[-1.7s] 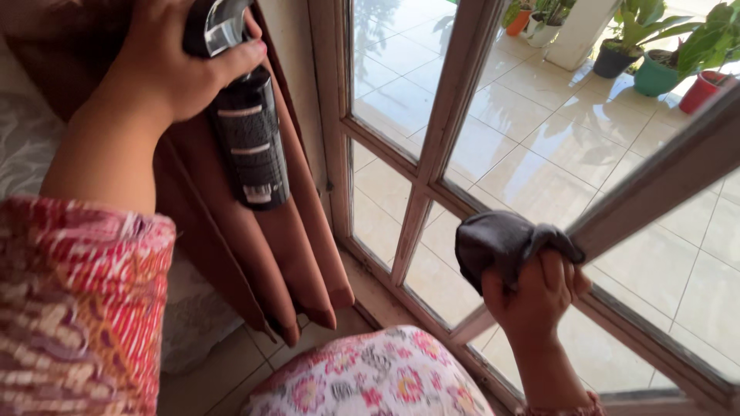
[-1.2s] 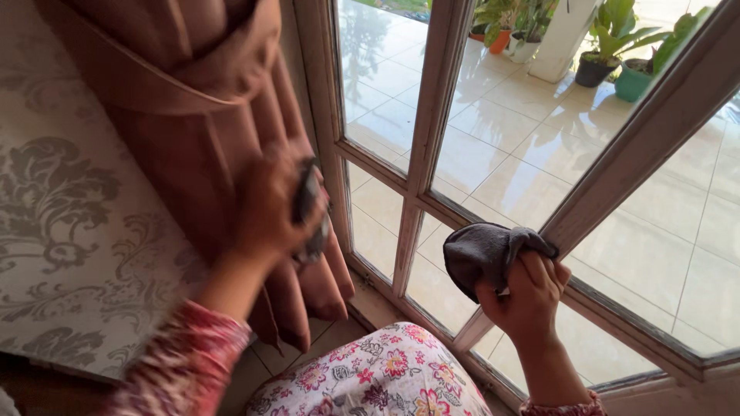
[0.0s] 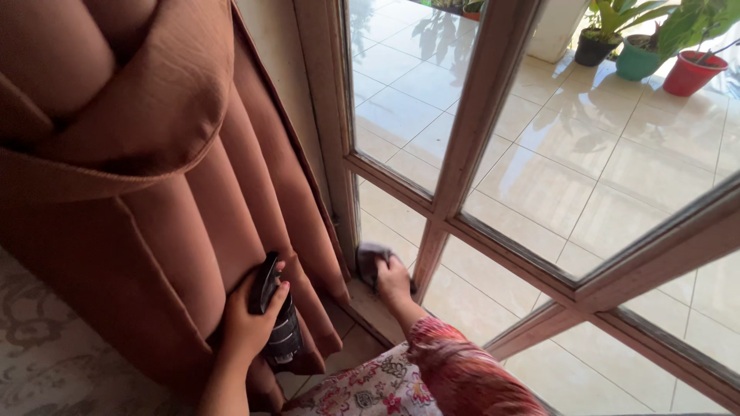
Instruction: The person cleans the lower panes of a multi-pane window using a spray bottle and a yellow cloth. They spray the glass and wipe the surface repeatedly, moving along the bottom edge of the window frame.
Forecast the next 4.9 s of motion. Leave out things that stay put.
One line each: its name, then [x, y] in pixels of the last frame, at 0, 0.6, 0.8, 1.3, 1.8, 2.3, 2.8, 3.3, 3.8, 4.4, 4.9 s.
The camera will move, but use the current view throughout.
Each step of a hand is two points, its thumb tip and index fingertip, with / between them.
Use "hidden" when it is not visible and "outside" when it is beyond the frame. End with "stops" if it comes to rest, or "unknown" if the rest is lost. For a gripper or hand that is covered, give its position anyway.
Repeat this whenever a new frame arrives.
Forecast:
black spray bottle: [279, 317] [287, 309] [289, 307] [289, 299] [284, 294] [281, 299] [281, 299] [281, 302] [279, 311] [281, 315] [286, 311]
gray and yellow cloth: [372, 261] [389, 219] [379, 253] [370, 247] [359, 238] [369, 227] [378, 215] [393, 215] [384, 232] [381, 257] [389, 250]
left hand: [286, 285]/[280, 267] [293, 281]/[283, 263] [297, 279]/[286, 260] [293, 269]/[283, 250] [289, 266]/[280, 247] [286, 266]/[278, 248] [288, 266]/[277, 247] [289, 271]/[279, 249] [289, 280]/[281, 257] [294, 277]/[280, 254] [301, 276]/[288, 255]
right hand: [378, 254]/[381, 255] [404, 242]/[405, 235] [389, 252]/[388, 246] [377, 242]/[377, 238] [364, 232]/[362, 230] [383, 232]/[380, 228] [397, 227]/[393, 222] [417, 240]/[415, 233] [401, 239]/[401, 238] [398, 251]/[397, 254] [409, 246]/[404, 251]

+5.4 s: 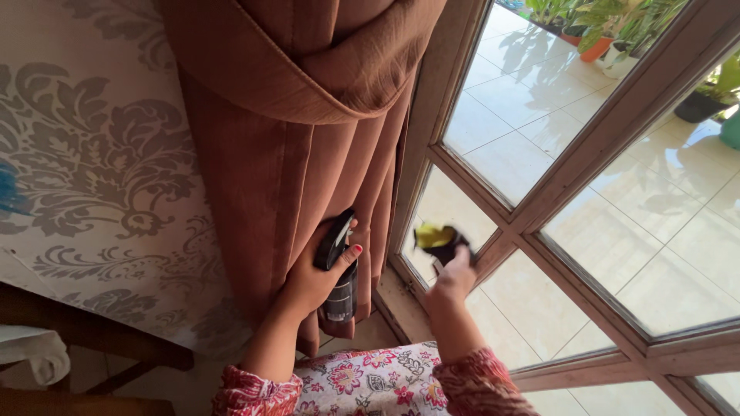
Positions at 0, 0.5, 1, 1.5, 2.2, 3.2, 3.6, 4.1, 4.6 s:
black spray bottle: [338, 274] [340, 277] [341, 273] [340, 264] [340, 258] [337, 265] [339, 267] stops
gray and yellow cloth: [441, 242] [444, 231] [427, 201] [424, 184] [400, 250] [418, 228] [435, 208] [440, 216] [420, 233]
right hand: [463, 243]/[451, 245] [465, 238]/[460, 241] [446, 209]/[444, 204] [437, 199]/[433, 195] [407, 243]/[408, 251] [438, 233]/[436, 229] [456, 225]/[454, 218] [459, 239]/[455, 230] [446, 242]/[438, 240]

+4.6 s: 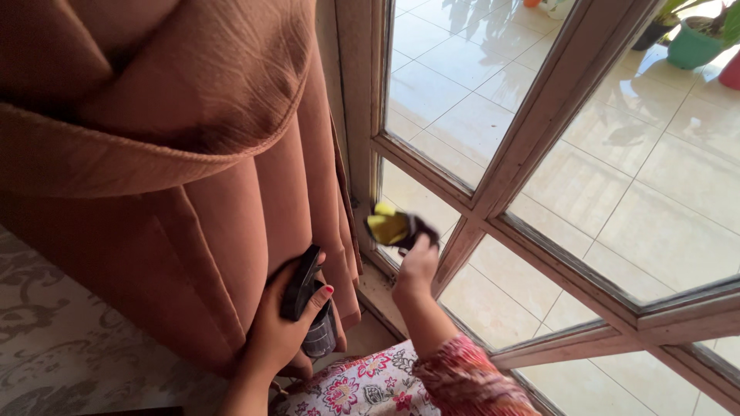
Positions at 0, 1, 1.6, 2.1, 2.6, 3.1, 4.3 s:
gray and yellow cloth: [398, 229] [403, 265] [414, 220] [402, 252] [411, 224] [405, 259] [373, 264]
right hand: [427, 235]/[418, 232] [419, 270]/[413, 272] [443, 234]/[425, 231] [424, 252]/[415, 251] [439, 227]/[429, 218] [423, 253]/[417, 253] [380, 252]/[379, 255]

